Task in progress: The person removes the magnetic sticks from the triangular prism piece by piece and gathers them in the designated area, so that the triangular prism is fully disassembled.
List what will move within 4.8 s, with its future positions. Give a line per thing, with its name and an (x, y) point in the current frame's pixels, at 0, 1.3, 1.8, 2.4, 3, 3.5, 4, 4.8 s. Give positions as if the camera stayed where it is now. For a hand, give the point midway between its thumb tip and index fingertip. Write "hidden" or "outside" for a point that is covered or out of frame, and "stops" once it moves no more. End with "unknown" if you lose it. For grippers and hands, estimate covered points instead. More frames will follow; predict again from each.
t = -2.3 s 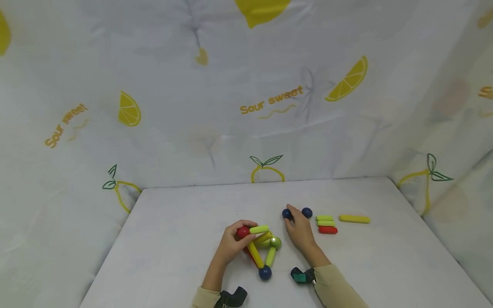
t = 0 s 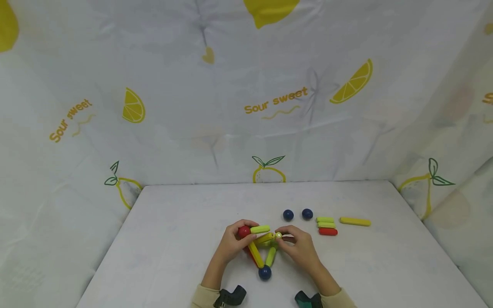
short light green magnetic stick: (278, 237) (329, 237) stops
right hand: (281, 237) (338, 235) (342, 236) (348, 235) (325, 230) (283, 227) (270, 229) (269, 229)

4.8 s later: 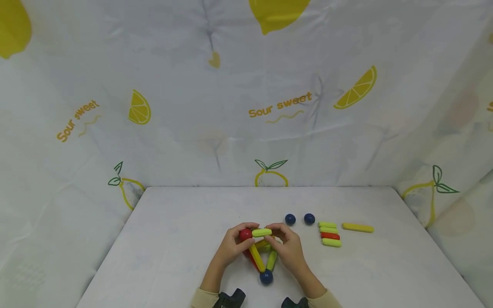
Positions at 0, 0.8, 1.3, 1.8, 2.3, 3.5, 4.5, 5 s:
short light green magnetic stick: (262, 233) (296, 229) (332, 241) (333, 247) stops
long yellow magnetic stick: (262, 244) (266, 236) (265, 242) (265, 242) (265, 242) (264, 242) (280, 229) (332, 222)
left hand: (261, 234) (263, 234) (263, 233) (263, 234) (262, 234) (260, 245) stops
right hand: (271, 233) (308, 230) (343, 239) (344, 246) (348, 247) (276, 240) (294, 230) (348, 223)

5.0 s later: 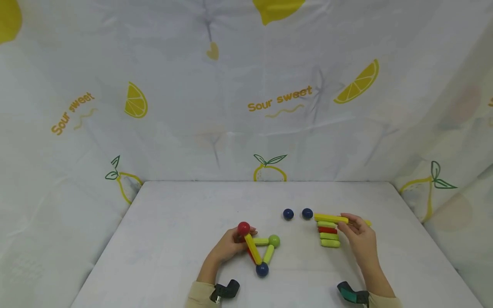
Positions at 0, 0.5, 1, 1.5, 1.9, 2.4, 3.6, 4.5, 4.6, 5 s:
long yellow magnetic stick: (331, 218) (355, 227) stops
green magnetic ball: (274, 241) (274, 241) (274, 241) (274, 241) (274, 241) (274, 241) (274, 241) (282, 237) (284, 235) (296, 225)
right hand: (346, 218) (375, 227) (379, 230) (380, 232) (384, 232) (355, 223) (278, 241) (285, 238) (289, 235) (301, 225)

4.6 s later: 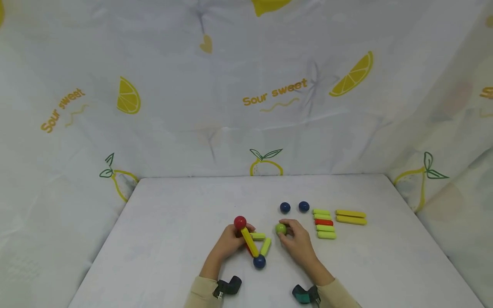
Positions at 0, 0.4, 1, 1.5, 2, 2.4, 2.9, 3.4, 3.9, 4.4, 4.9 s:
green magnetic ball: (281, 228) (293, 219) (296, 217) stops
red magnetic ball: (240, 222) (244, 220) (245, 220) (245, 220) (245, 220) (245, 220) (245, 220) (245, 220) (245, 219) (248, 214) (265, 216)
right hand: (286, 229) (298, 219) (301, 215) (302, 216) (303, 215) (303, 214) (281, 219) (253, 218) (249, 219) (254, 212) (270, 215)

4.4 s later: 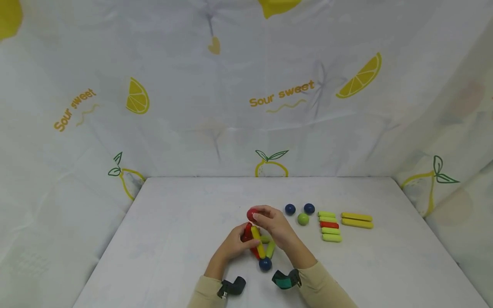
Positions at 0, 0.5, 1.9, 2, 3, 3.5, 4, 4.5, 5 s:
red magnetic ball: (253, 215) (270, 217) (277, 214) stops
short red magnetic stick: (248, 229) (248, 229) (248, 229) (248, 229) (249, 226) (252, 224) (257, 223) (276, 220) (321, 233)
right hand: (258, 213) (275, 216) (282, 214) (283, 214) (265, 221) (255, 224) (260, 223) (284, 219) (329, 230)

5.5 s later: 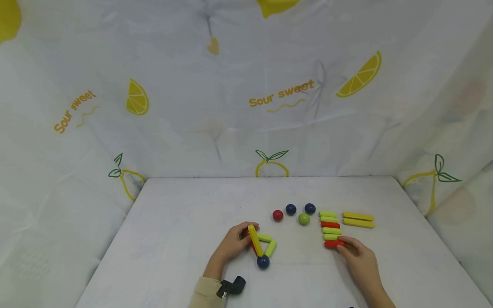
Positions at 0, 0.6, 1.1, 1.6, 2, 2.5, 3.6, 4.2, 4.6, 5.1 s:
long yellow magnetic stick: (256, 240) (255, 240) (256, 241) (256, 240) (255, 241) (255, 241) (259, 236) (294, 228) (338, 224) (365, 229)
right hand: (344, 241) (349, 242) (351, 238) (313, 236) (276, 232) (257, 228) (267, 227) (307, 221) (354, 219) (383, 225)

